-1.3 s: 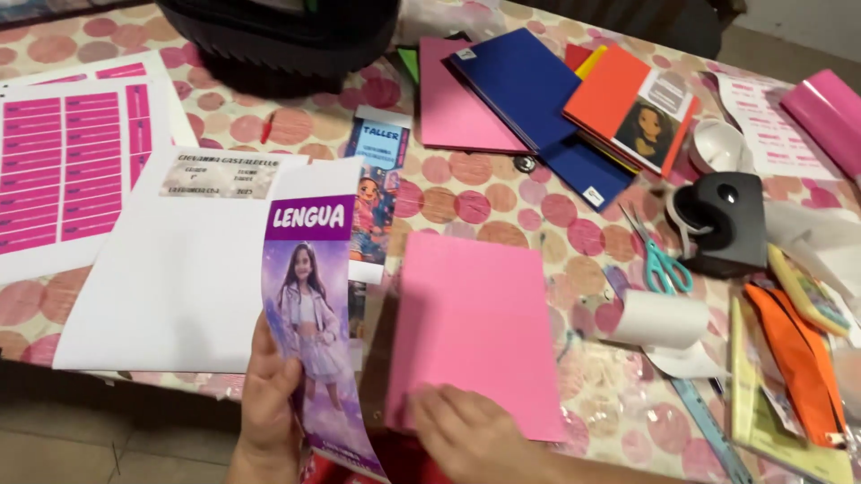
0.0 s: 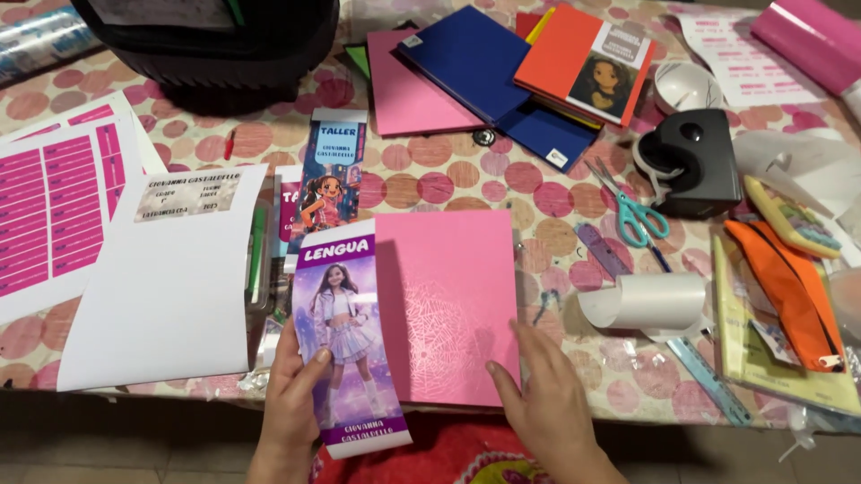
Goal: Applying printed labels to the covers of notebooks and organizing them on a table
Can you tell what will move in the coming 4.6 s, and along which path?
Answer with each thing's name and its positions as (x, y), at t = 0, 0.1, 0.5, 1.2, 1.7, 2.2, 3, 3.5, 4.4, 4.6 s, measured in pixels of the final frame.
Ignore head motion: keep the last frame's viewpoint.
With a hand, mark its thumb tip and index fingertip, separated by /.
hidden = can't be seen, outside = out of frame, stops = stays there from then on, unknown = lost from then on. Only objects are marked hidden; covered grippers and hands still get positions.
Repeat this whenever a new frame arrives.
purple LENGUA label: (350, 336) (348, 338) (340, 338) (414, 321) (446, 283) (437, 342) stops
pink notebook: (447, 307) (446, 307) (449, 299) (500, 311) stops
orange notebook with girl label: (585, 65) (585, 65) (585, 65) (585, 65) (587, 48) (484, 166) (459, 185) (456, 180) (473, 235) (473, 237)
yellow notebook with purple label: (541, 27) (541, 27) (541, 27) (541, 27) (541, 27) (541, 27) (541, 27) (541, 27) (541, 27) (592, 60)
left hand: (326, 350)/(309, 303) (325, 352)/(306, 306) (321, 353)/(302, 305) (404, 324)/(375, 260) (429, 285)/(424, 246) (398, 190)/(420, 174) (366, 202)/(407, 192) (363, 207)/(396, 204) (404, 210)/(399, 214) (416, 211)/(416, 207)
right hand: (492, 369)/(513, 323) (492, 364)/(531, 302) (470, 391)/(491, 299) (586, 192)/(594, 174) (619, 76)/(630, 82) (573, 191)/(587, 146) (508, 275)/(527, 242) (529, 262)/(536, 231) (645, 102)/(638, 121) (592, 95)/(599, 121)

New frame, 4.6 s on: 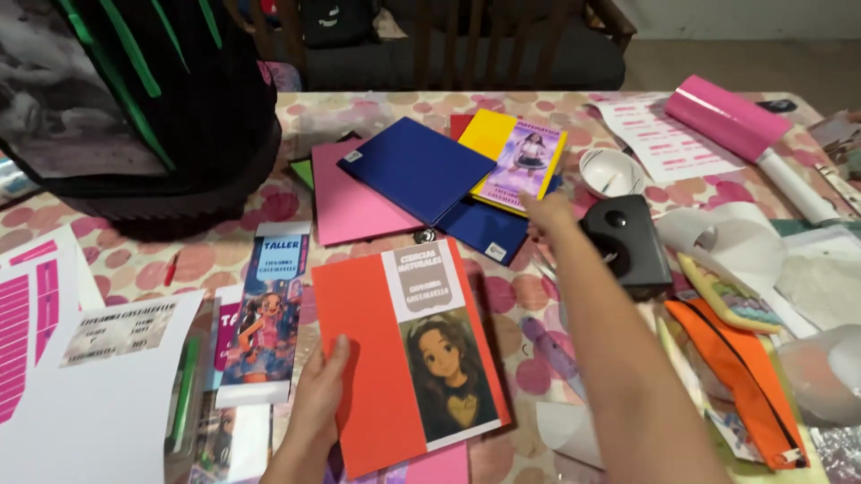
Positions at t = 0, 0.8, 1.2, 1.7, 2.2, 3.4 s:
orange notebook with girl label: (409, 350) (382, 328) (256, 310) (350, 208) (251, 317) (462, 161)
yellow notebook with purple label: (515, 160) (438, 134) (348, 318) (322, 326) (344, 312) (452, 153)
left hand: (343, 335)/(350, 325) (322, 323)/(338, 310) (280, 331)/(323, 313) (274, 338)/(314, 320) (285, 334)/(331, 316) (306, 329)/(310, 310)
right hand: (519, 191)/(531, 212) (603, 169)/(619, 141) (468, 304)/(461, 294) outside/(293, 469) (436, 293)/(446, 257) (502, 187)/(516, 168)

